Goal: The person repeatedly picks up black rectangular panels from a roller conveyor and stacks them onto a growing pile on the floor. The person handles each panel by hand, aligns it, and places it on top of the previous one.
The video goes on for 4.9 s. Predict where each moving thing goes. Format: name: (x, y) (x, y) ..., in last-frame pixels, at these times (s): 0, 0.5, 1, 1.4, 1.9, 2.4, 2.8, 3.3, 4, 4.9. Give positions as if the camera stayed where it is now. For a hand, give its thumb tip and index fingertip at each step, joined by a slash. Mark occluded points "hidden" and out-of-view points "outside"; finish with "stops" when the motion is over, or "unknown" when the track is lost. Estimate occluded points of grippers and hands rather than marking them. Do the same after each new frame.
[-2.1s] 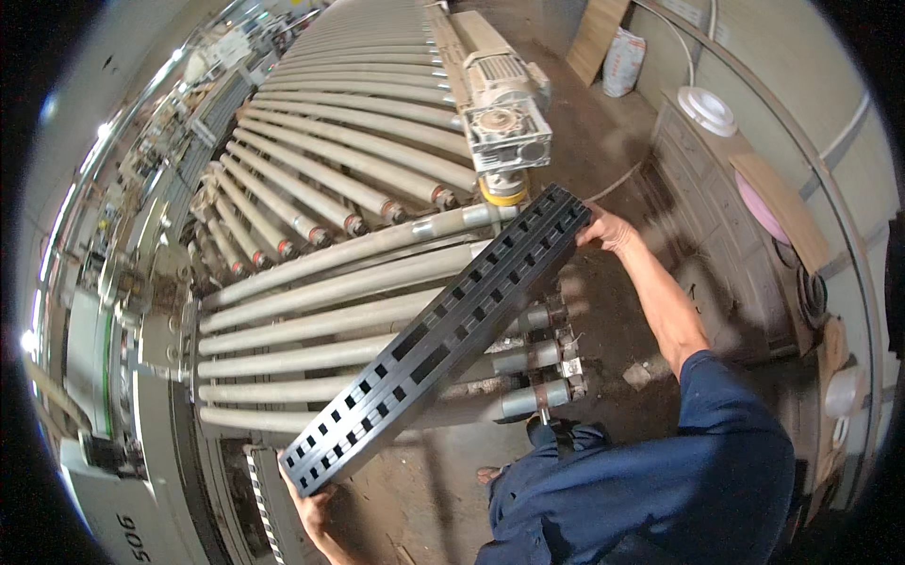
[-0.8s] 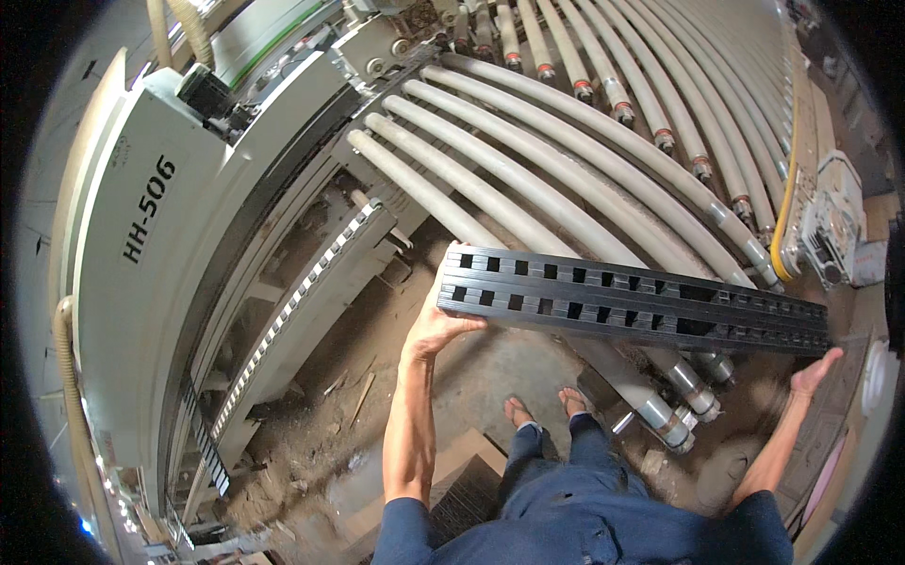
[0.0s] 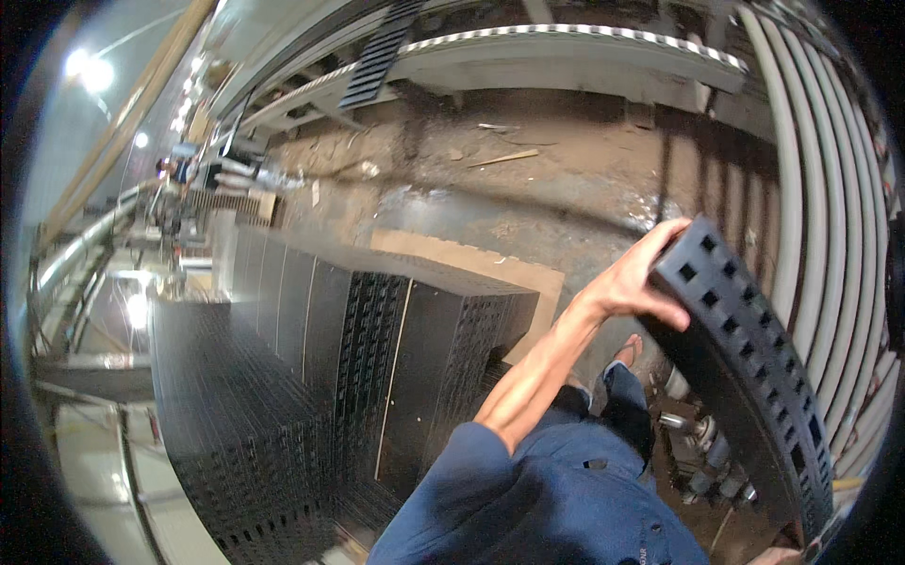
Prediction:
bundle of black grooved panels: (742, 381) (591, 401) (496, 366) (479, 367) (469, 362) (457, 368) (452, 373) (469, 374) (441, 382) (441, 382)
black grooved panel: (379, 54) (379, 54) (379, 54) (379, 54) (379, 54) (379, 54) (379, 54) (379, 54) (379, 54) (828, 72)
left hand: (682, 336)/(694, 227) (436, 467)/(423, 439) (400, 485)/(412, 488) (384, 473)/(402, 475) (422, 480)/(434, 478) (415, 468)/(419, 457) (408, 479)/(413, 464) (435, 495)/(434, 470) (480, 440)/(497, 429) (519, 341)/(529, 343)

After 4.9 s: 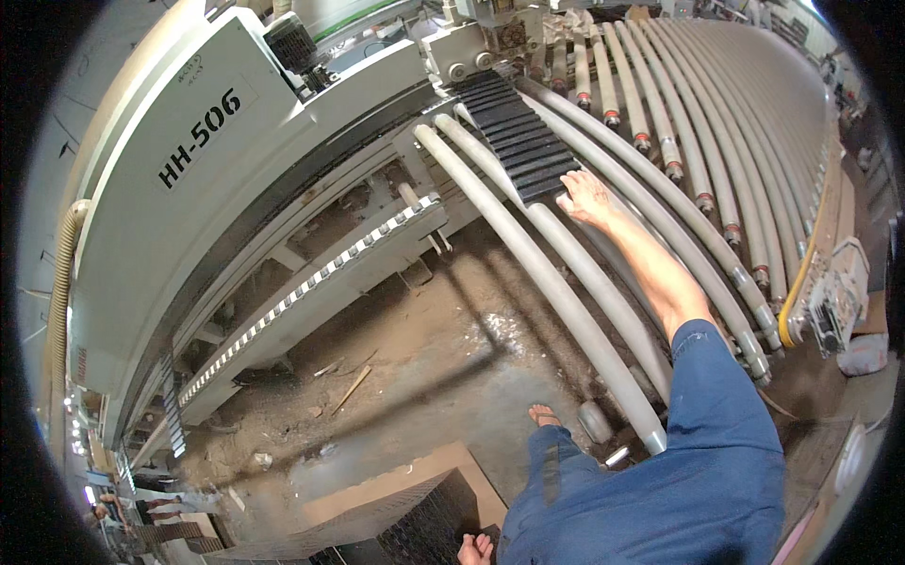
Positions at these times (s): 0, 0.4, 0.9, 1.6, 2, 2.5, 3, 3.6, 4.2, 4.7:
black grooved panel: (512, 137) (530, 147) (624, 275) (672, 293) (685, 284) stops
black grooved panel: (171, 403) (171, 403) (171, 403) (171, 403) (171, 403) (171, 403) (171, 403) (251, 387) (274, 349) (322, 245)
left hand: (468, 525)/(477, 520) (465, 492)/(473, 493) (448, 457)/(455, 465) (446, 446)/(452, 448) (452, 484)/(460, 484) (499, 511)/(509, 508) outside/(377, 536) outside outside (409, 488)/(416, 477)
right hand: (561, 201)/(565, 178) (566, 240)/(576, 223) (590, 414)/(614, 404) (573, 381)/(598, 379) (497, 346)/(508, 331) (381, 385)/(370, 366) (330, 343)/(309, 321) (356, 321)/(339, 299) (407, 280)/(394, 255) (451, 265)/(448, 234)

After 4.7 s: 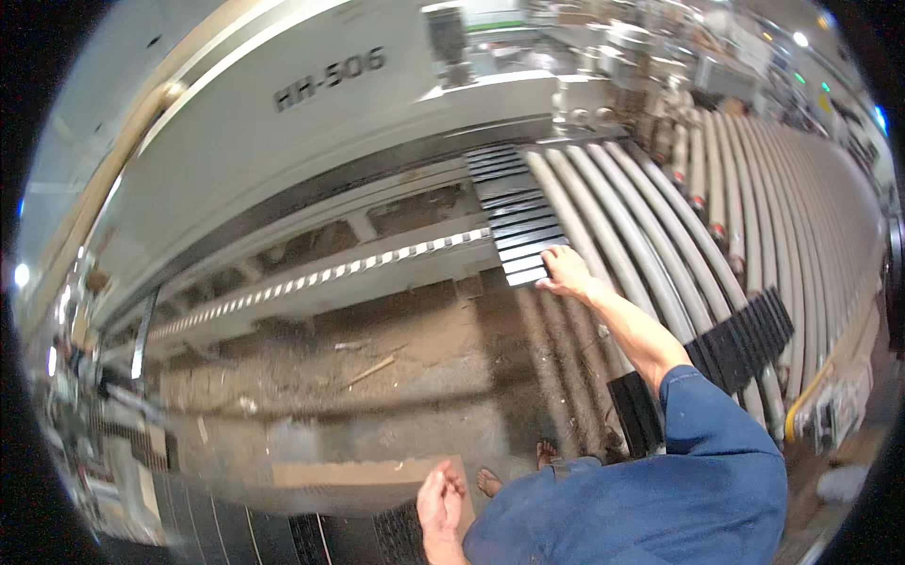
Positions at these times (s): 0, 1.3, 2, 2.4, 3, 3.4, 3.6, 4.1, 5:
black grooved panel: (516, 212) (628, 208) (695, 338) (735, 367) (746, 369) (732, 367) (728, 366) (708, 375) (720, 359)
left hand: (437, 476)/(446, 467) (481, 455)/(485, 454) (553, 429)/(571, 397) (572, 451)/(617, 444) (621, 442)/(664, 430) (606, 394)/(599, 391) (616, 398)/(615, 394) (624, 396)/(613, 393) (464, 508)/(469, 510)
right hand: (538, 286)/(544, 258) (591, 298)/(608, 278) (653, 311)/(648, 310) (698, 361)/(698, 352) (734, 382)/(738, 379) (707, 392)/(725, 397) (708, 393)/(723, 398) (722, 393)/(730, 392) (611, 302)/(624, 277)

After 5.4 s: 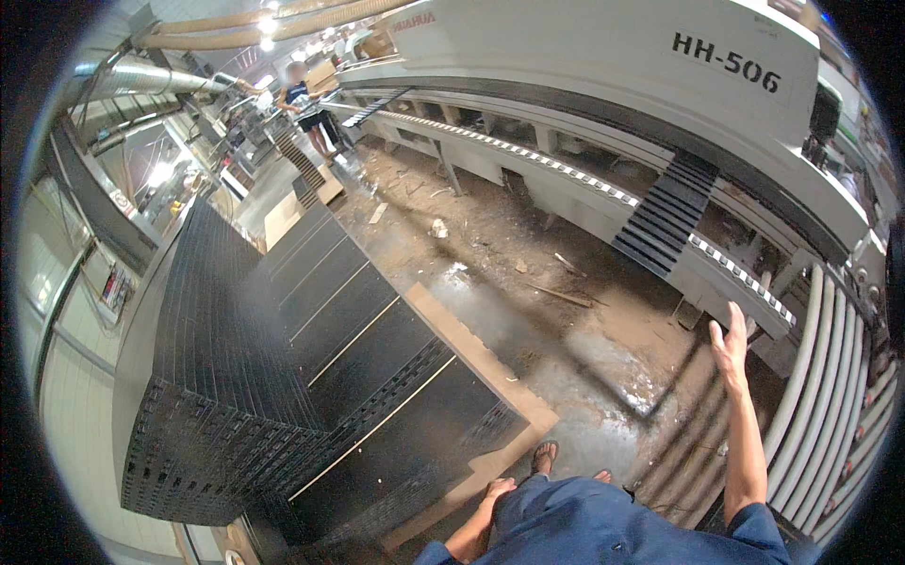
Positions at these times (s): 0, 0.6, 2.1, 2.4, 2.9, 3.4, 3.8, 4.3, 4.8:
black grooved panel: (667, 213) (719, 238) (838, 336) (847, 347) (841, 374) (806, 440) (795, 516) (768, 547) (766, 552)
left hand: (513, 478)/(511, 483) (507, 481)/(511, 484) (533, 451)/(526, 459) (529, 451)/(522, 459) (566, 429)/(564, 438) (694, 421)/(703, 423) (695, 468)/(713, 461) (697, 499)/(703, 495) (706, 518)/(708, 517)
right hand: (714, 325)/(732, 304) (690, 317)/(708, 292) (786, 400)/(806, 388) (800, 416)/(819, 403) (769, 428)/(784, 426) (699, 447)/(715, 448) (760, 541)/(754, 551) (735, 558)/outside outside

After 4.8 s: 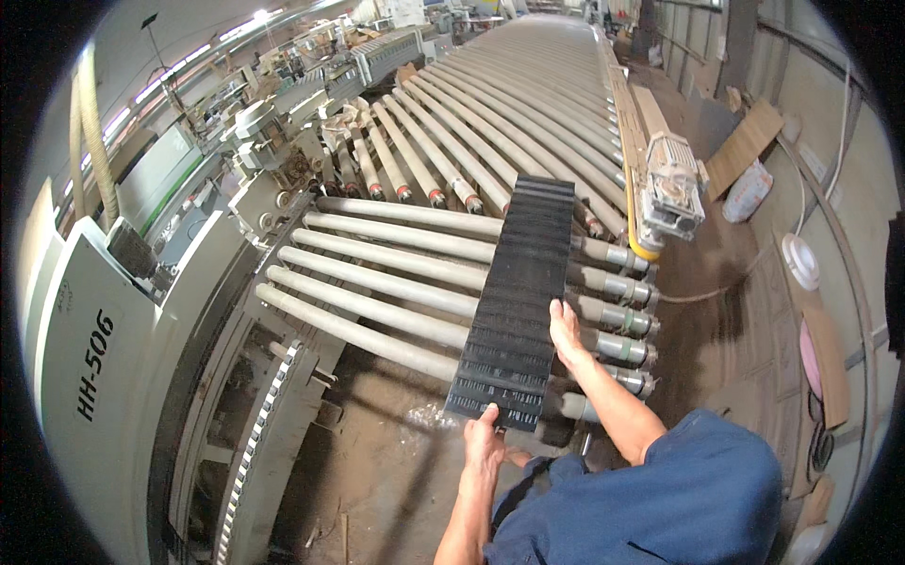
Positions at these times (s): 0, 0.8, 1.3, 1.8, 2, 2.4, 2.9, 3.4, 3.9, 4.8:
black grooved panel: hidden hidden hidden hidden hidden (227, 505) (230, 439) (242, 383) (258, 337) (293, 296)
left hand: (494, 407)/(493, 400) (438, 504)/(443, 498) outside/(525, 556) outside/(544, 558) (543, 564)/(542, 556) (542, 560)/(545, 552) outside outside outside/(498, 563) (480, 564)/(489, 562)
right hand: (553, 303)/(557, 300) (511, 277)/(525, 253) (336, 433)/(321, 407) (288, 500)/(266, 480) (281, 506)/(259, 489) (292, 497)/(269, 481) (311, 459)/(290, 440) (331, 407)/(311, 387) (352, 360)/(335, 335) (379, 348)/(370, 323)

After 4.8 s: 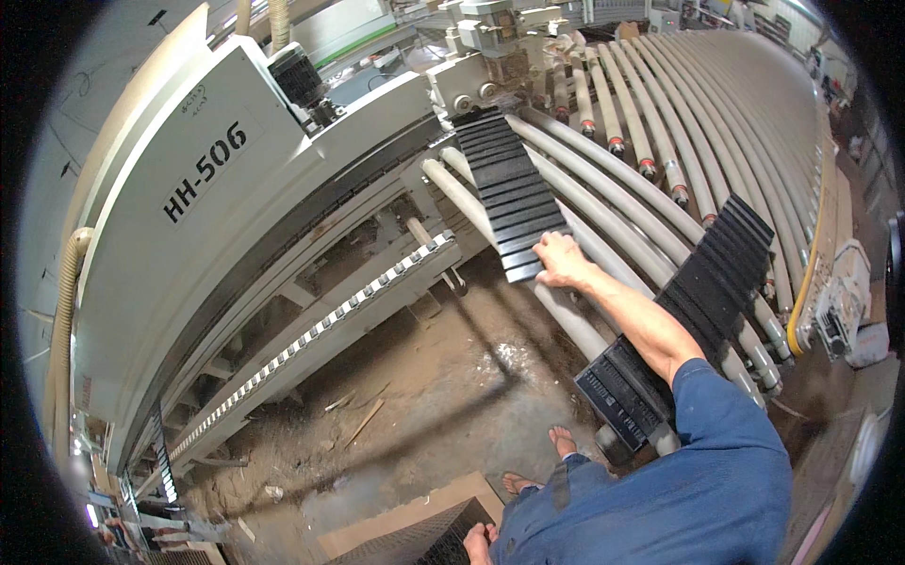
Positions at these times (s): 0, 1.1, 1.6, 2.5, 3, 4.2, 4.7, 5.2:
black grooved panel: hidden hidden hidden hidden hidden (687, 385) (689, 374) (666, 379)
black grooved panel: hidden hidden hidden hidden hidden (691, 374) (691, 363) (669, 367)
black grooved panel: (700, 299) (700, 299) (700, 299) hidden hidden (689, 360) (686, 350) (669, 353)
black grooved panel: (511, 194) outside (819, 414) (755, 337) (694, 389) (818, 380) (756, 351) (686, 342)
left hand: (479, 522)/(487, 524) (529, 478)/(560, 449) (563, 430)/(594, 401) (597, 395)/(600, 380) (469, 473)/(470, 451) (474, 341)/(472, 303) (511, 355)/(498, 300) (529, 359)/(516, 309)
right hand: (537, 281)/(541, 252) (577, 325)/(571, 320) (699, 325)/(690, 316) (722, 359)/(730, 350) (741, 315)/(755, 308) (783, 413)/(796, 385) (821, 399)/(806, 380) (829, 411)/(821, 398)

